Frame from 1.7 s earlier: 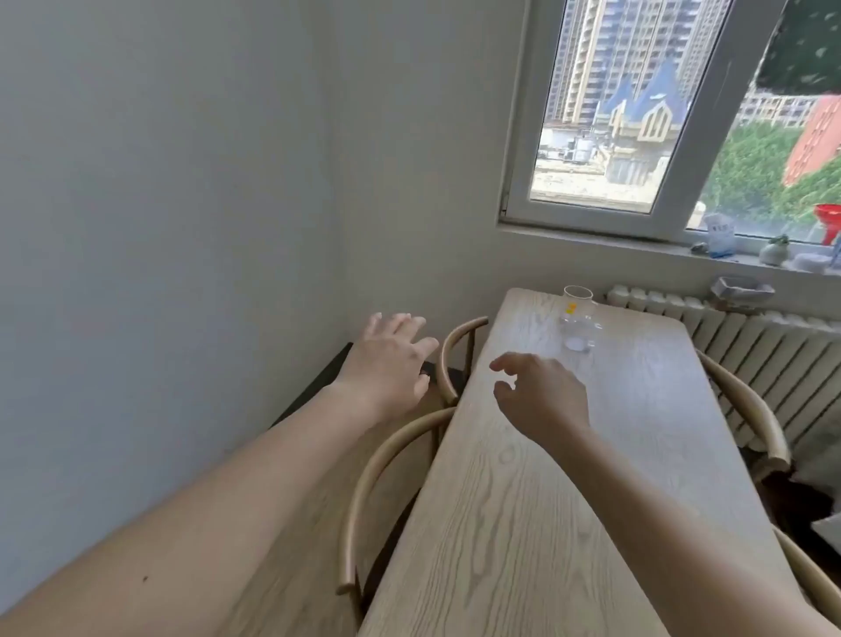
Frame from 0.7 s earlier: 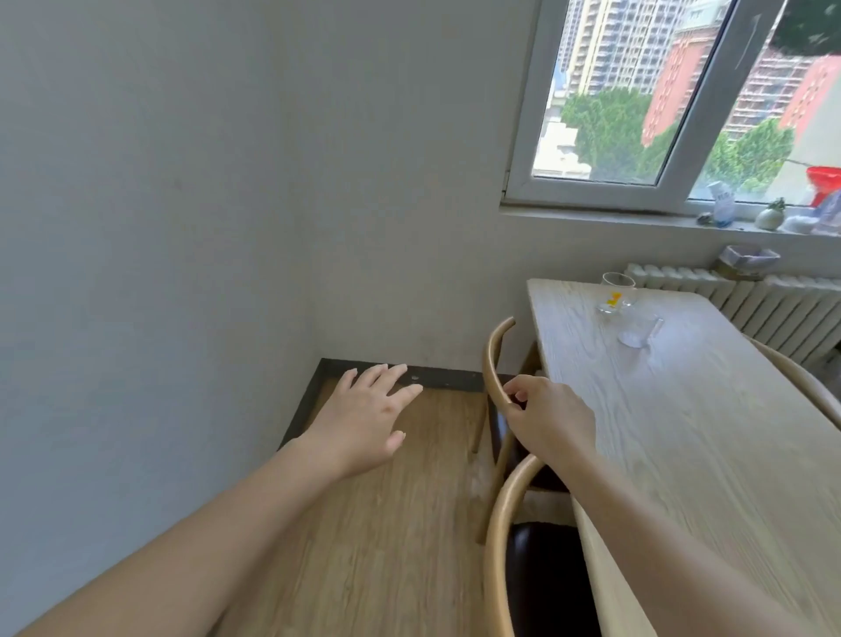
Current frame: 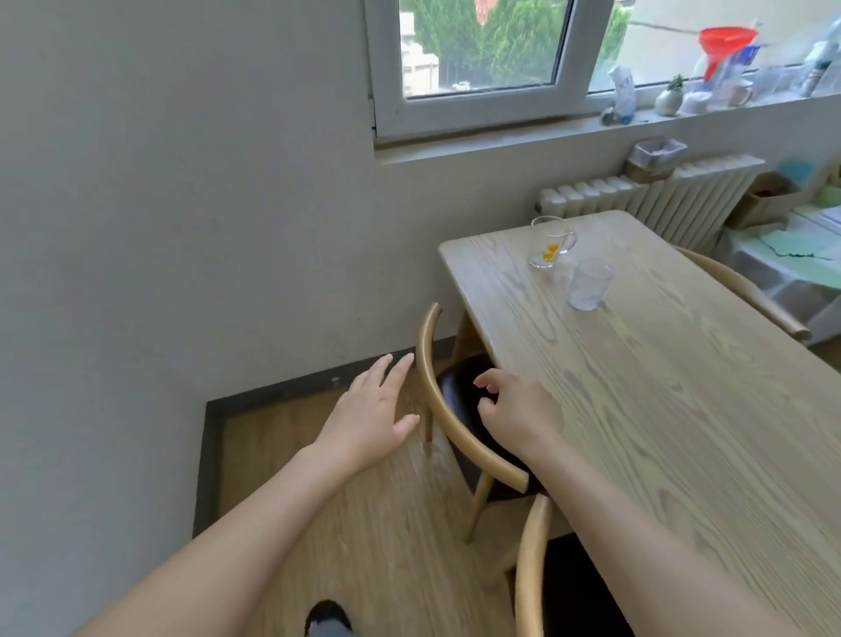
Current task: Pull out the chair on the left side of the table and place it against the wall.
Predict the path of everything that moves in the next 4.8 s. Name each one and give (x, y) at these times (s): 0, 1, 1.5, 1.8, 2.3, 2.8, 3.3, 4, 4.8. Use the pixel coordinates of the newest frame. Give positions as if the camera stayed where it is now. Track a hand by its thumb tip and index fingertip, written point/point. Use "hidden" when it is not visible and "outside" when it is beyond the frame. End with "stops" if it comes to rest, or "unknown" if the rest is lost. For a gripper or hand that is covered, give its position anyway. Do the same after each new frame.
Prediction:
wooden chair with brown seat: (470, 407) (463, 392) (464, 401) (463, 402) (413, 427) (330, 436) (250, 467) (231, 494) (229, 480)
left hand: (419, 410)/(410, 348) (450, 401)/(427, 406) (450, 408)/(439, 410) (437, 397)/(426, 393) (378, 392)/(367, 386) (262, 418)/(258, 417) (144, 461)/(145, 460) (82, 504)/(74, 515) (77, 448)/(64, 435)
right hand: (482, 392)/(474, 376) (475, 392)/(471, 379) (475, 404)/(470, 393) (458, 397)/(452, 386) (413, 385)/(406, 375) (313, 398)/(303, 389) (212, 433)/(206, 426) (146, 453)/(141, 447) (163, 454)/(159, 445)

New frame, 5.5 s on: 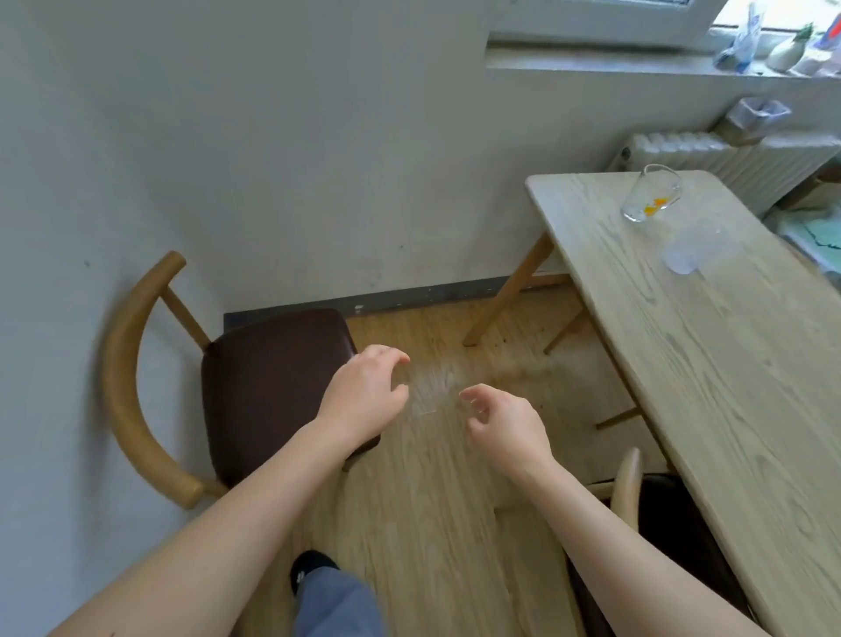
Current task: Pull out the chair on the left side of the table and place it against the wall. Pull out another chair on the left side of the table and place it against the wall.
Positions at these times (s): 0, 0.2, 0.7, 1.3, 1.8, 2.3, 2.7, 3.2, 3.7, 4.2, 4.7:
wooden chair with brown seat: (644, 539) (644, 539) (644, 539) (644, 539) (615, 593) (618, 596) (615, 613) outside outside outside outside
left hand: (402, 378)/(408, 352) (504, 448)/(506, 411) (681, 616)/(662, 550) outside outside outside outside outside outside outside outside
right hand: (477, 415)/(462, 391) (571, 487)/(549, 454) outside/(720, 612) outside outside outside outside outside outside outside outside

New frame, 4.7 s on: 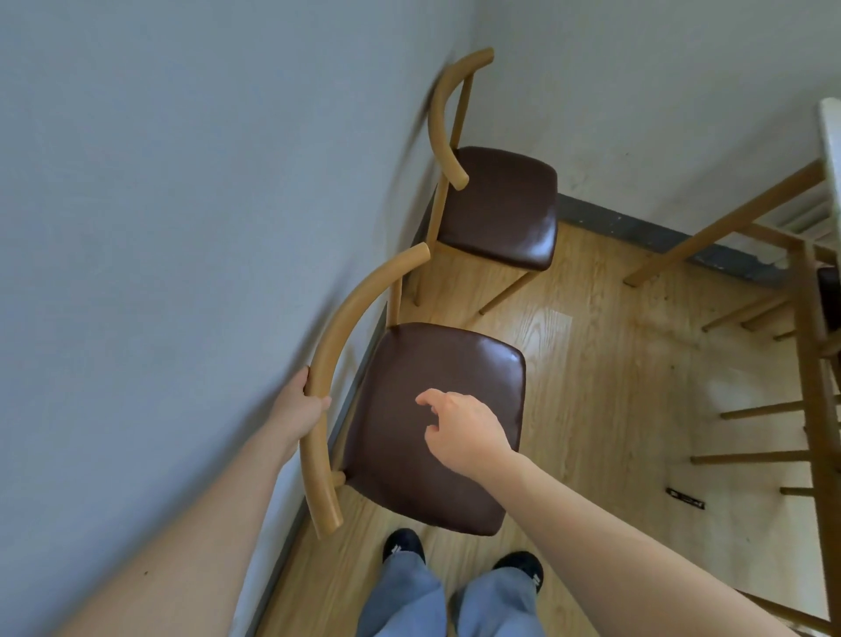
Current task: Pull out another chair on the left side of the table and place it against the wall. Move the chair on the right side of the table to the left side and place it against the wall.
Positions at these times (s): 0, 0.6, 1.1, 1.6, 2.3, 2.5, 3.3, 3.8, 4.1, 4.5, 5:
wooden chair with brown seat: (415, 423) (444, 444) stops
left hand: (329, 398)/(311, 368) (572, 366)/(588, 334) outside outside outside outside outside outside outside outside outside
right hand: (433, 418)/(417, 388) (623, 433)/(609, 390) outside outside outside outside outside outside outside outside outside

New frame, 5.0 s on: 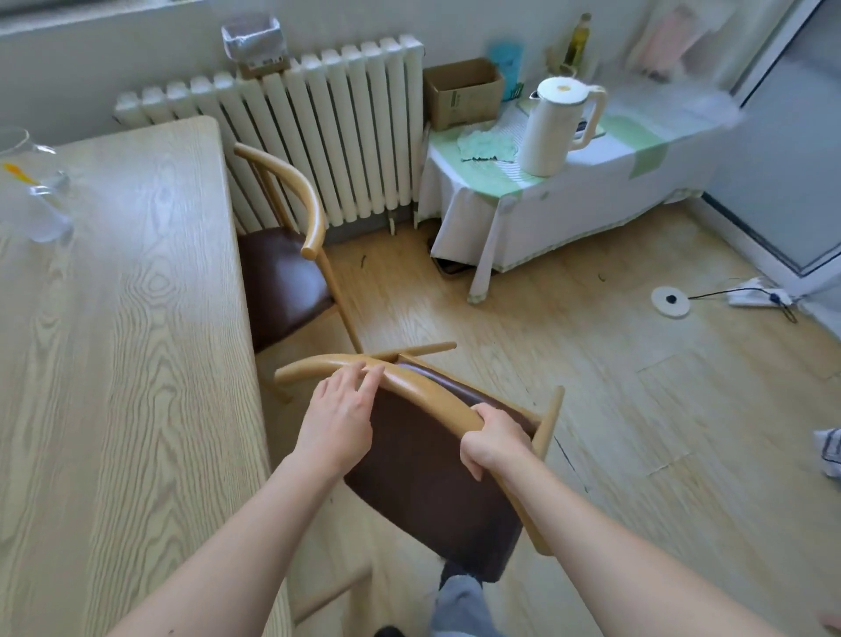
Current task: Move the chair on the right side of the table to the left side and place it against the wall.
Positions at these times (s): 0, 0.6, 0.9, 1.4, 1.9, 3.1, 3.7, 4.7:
wooden chair with brown seat: (431, 460) outside outside outside outside outside outside outside
left hand: (358, 407)/(378, 353) (489, 583)/(511, 562) outside outside outside unknown
right hand: (470, 467)/(466, 408) outside/(636, 626) outside outside outside unknown

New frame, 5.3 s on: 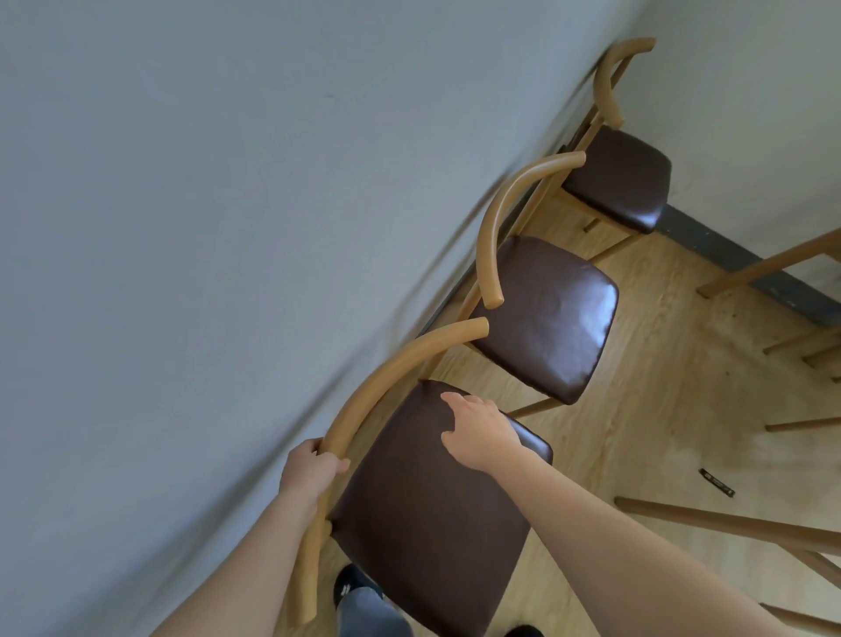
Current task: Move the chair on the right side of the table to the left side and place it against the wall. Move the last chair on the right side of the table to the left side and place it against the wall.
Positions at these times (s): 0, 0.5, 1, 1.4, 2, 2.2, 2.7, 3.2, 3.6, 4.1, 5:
wooden chair with brown seat: (427, 506) (426, 509) (467, 501) (467, 501) (467, 501) (467, 501) hidden hidden hidden hidden hidden
left hand: (346, 464)/(324, 442) (374, 421)/(365, 377) (465, 425)/(476, 380) (678, 550)/(697, 495) outside outside outside outside outside outside outside
right hand: (447, 428)/(445, 387) (452, 430)/(452, 387) (520, 459)/(518, 411) (757, 609)/(740, 535) outside outside outside outside outside outside outside

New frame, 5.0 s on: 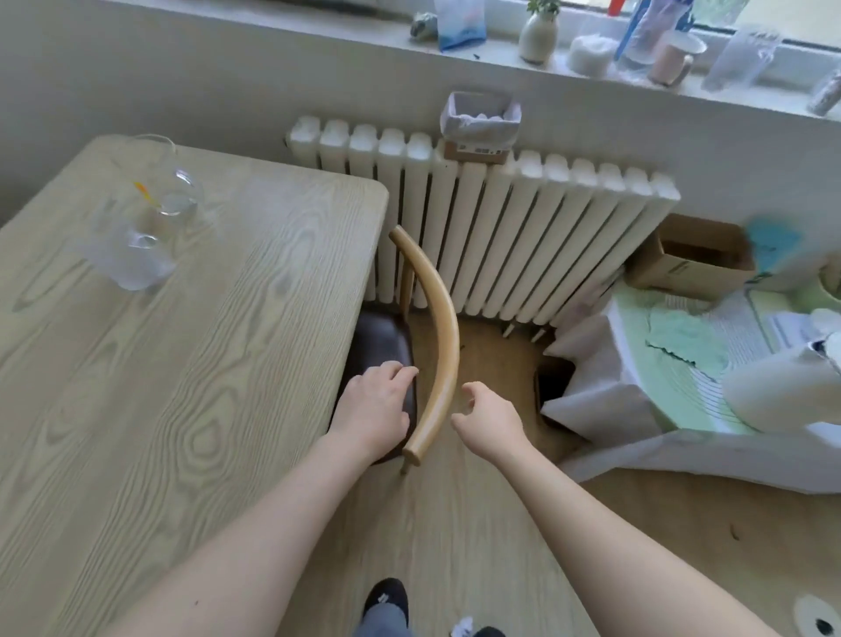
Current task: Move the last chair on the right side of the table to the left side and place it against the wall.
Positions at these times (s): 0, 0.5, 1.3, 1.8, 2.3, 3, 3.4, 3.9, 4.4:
wooden chair with brown seat: (388, 361) (385, 356) (452, 431) (535, 549) outside outside hidden hidden hidden
left hand: (405, 405)/(414, 361) (403, 400)/(412, 365) (468, 392)/(483, 349) (514, 418)/(544, 396) outside/(645, 636) outside outside unknown
right hand: (455, 410)/(460, 385) (428, 404)/(449, 396) (517, 459)/(520, 446) (597, 568)/(600, 540) outside outside unknown

